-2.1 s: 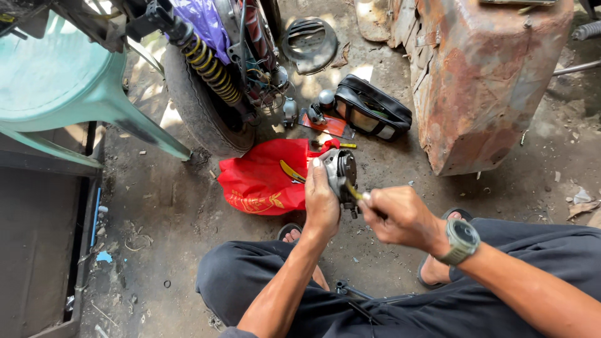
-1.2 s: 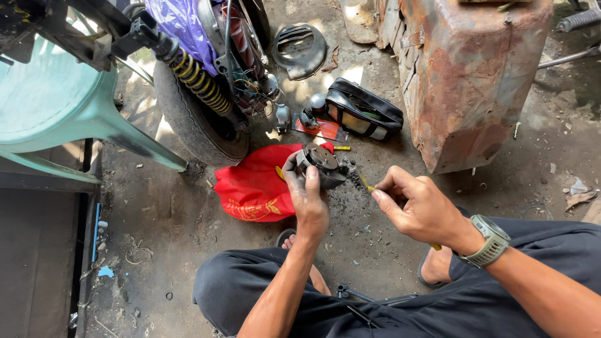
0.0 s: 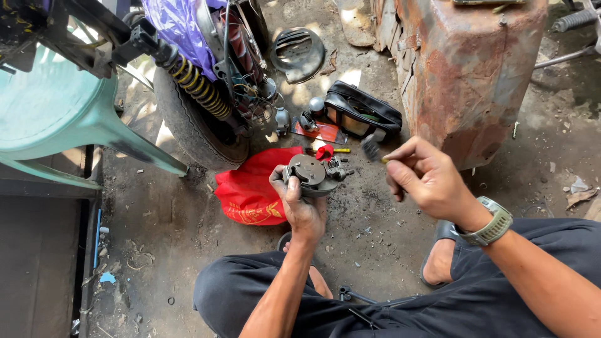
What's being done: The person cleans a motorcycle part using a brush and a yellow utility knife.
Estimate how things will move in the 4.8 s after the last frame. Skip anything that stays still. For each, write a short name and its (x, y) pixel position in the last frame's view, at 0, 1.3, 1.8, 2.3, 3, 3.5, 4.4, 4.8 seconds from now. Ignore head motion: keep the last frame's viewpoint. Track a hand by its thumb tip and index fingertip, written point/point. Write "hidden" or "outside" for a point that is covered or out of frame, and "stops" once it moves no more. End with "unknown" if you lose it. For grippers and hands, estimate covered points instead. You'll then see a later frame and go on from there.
grey metal brake caliper: (313, 176) (321, 175) (329, 177) (325, 173) (321, 173) (300, 170) (241, 192) (245, 191)
yellow-handled wire brush: (401, 171) (396, 171) (399, 174) (389, 182) (394, 170) (380, 160) hidden hidden
left hand: (290, 181)/(285, 172) (294, 168)/(309, 155) (311, 163)/(315, 168) (306, 156)/(314, 162) (299, 162)/(307, 162) (273, 161)/(287, 161) (214, 187)/(226, 191) (219, 186)/(228, 193)
right hand: (390, 166)/(387, 161) (373, 173)/(380, 185) (377, 174)/(386, 184) (369, 185)/(378, 195) (378, 168)/(384, 171) (376, 160)/(382, 158) (301, 183)/(303, 175) (297, 184)/(303, 177)

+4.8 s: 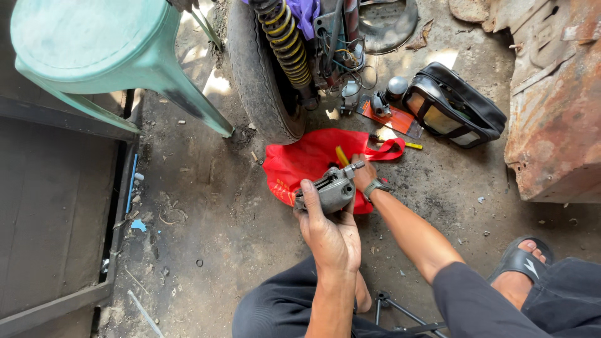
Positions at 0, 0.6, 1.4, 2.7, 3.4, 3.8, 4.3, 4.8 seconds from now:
grey metal brake caliper: (331, 191) (390, 221) (431, 262) (447, 272) (442, 270) (447, 274) stops
yellow utility knife: (345, 159) outside outside outside outside outside outside outside
left hand: (303, 179)/(306, 186) (370, 198)/(360, 202) (417, 242)/(407, 239) (454, 255)/(419, 241) (449, 253)/(416, 239) (464, 252)/(426, 238) (449, 255)/(427, 248) (455, 257)/(430, 252)
right hand: (344, 169)/(353, 162) (497, 244)/(489, 222) (513, 324)/(519, 307) (498, 324)/(507, 312) (495, 328)/(506, 315) (502, 329)/(509, 315) outside/(510, 318) outside/(503, 323)

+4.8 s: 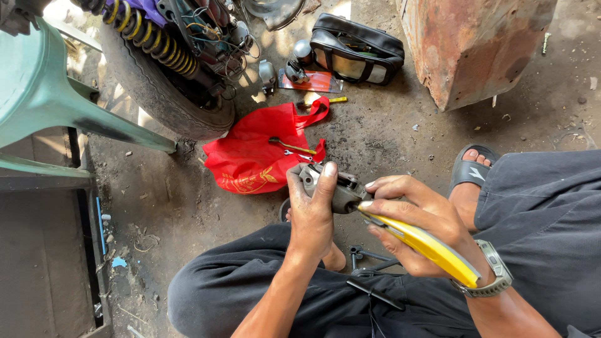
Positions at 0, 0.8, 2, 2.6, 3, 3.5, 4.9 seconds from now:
grey metal brake caliper: (334, 190) (336, 187) (334, 185) (332, 185) (333, 184) (340, 178) (425, 144)
yellow utility knife: (421, 242) (417, 240) (417, 225) (413, 229) (417, 225) (424, 225) (513, 209)
left hand: (329, 169)/(317, 175) (329, 166)/(318, 176) (330, 162)/(317, 173) (326, 161)/(315, 173) (328, 160)/(315, 171) (339, 156)/(319, 165) (449, 122)/(415, 121)
right hand: (373, 229)/(364, 208) (370, 225)/(362, 205) (373, 217)/(365, 197) (371, 212)/(364, 194) (371, 212)/(367, 192) (379, 213)/(373, 193) (464, 182)/(469, 171)

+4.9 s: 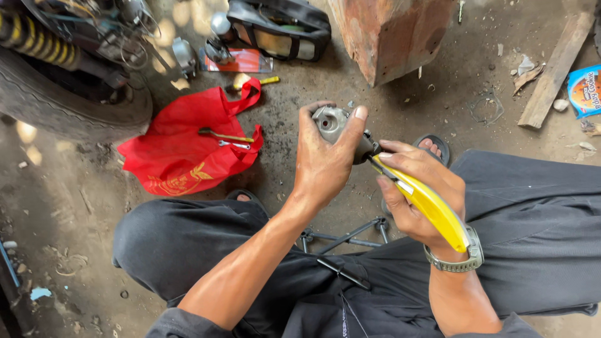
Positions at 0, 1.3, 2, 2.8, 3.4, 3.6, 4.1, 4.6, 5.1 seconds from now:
grey metal brake caliper: (343, 134) (321, 173) (322, 173) (324, 172) (320, 170) (321, 170) (325, 170) (328, 169) (344, 180)
yellow utility knife: (424, 199) (388, 209) (388, 219) (391, 218) (386, 221) (387, 223) (390, 226) (446, 193) (436, 193)
left hand: (361, 111)/(333, 108) (320, 151)/(307, 156) (322, 152)/(312, 154) (323, 151)/(313, 153) (321, 148)/(312, 147) (328, 149)/(317, 148) (331, 149)/(323, 145) (357, 184)/(325, 143) (368, 199)/(351, 166)
right hand: (379, 175)/(383, 163) (346, 196)/(347, 185) (348, 201)/(347, 188) (351, 199)/(349, 189) (345, 209)/(342, 196) (345, 210)/(340, 197) (348, 225)/(340, 213) (411, 192)/(409, 168) (391, 183)/(387, 171)

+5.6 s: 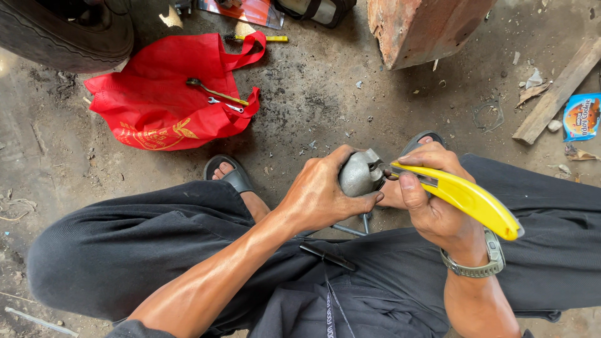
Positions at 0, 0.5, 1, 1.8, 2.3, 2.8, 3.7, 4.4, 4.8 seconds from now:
grey metal brake caliper: (361, 174) (359, 181) (362, 187) (362, 187) (362, 186) (363, 185) (362, 183) (359, 182) (363, 178)
yellow utility knife: (457, 192) (451, 185) (449, 179) (451, 181) (453, 180) (475, 178) (461, 186) (447, 186) (482, 184)
left hand: (377, 198)/(365, 160) (369, 211)/(353, 184) (374, 217)/(354, 192) (376, 214)/(362, 194) (376, 212)/(361, 192) (374, 212)/(362, 188) (374, 213)/(357, 185) (370, 211)/(358, 182) (373, 206)/(370, 166)
right hand: (407, 174)/(404, 162) (396, 176)/(390, 169) (397, 182)/(386, 201) (397, 178)/(389, 187) (397, 178)/(393, 168) (417, 172)/(415, 164) (402, 177)/(395, 174) (389, 182)/(386, 172) (426, 168)/(423, 158)

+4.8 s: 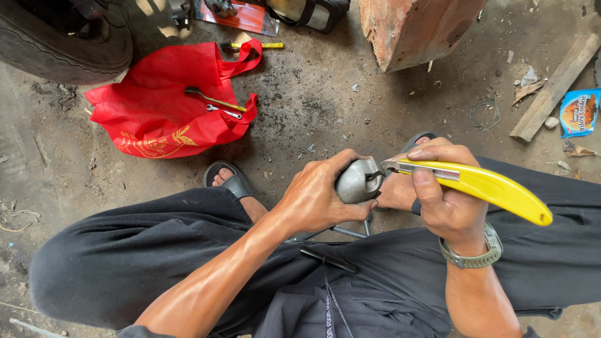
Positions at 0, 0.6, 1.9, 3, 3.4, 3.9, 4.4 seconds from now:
grey metal brake caliper: (359, 180) (354, 176) (355, 174) (354, 174) (354, 175) (352, 171) (351, 170)
yellow utility knife: (474, 183) (464, 187) (445, 200) (444, 189) (439, 194) (453, 186) (456, 169)
left hand: (369, 208)/(366, 168) (372, 200)/(364, 167) (361, 200)/(361, 154) (371, 203)/(359, 153) (368, 204)/(358, 154) (370, 198)/(357, 155) (369, 196)/(354, 157)
right hand: (419, 169)/(416, 159) (418, 174)/(414, 159) (390, 182)/(389, 172) (391, 172)/(392, 165) (383, 178)/(387, 168) (402, 173)/(402, 164) (415, 160)/(406, 150)

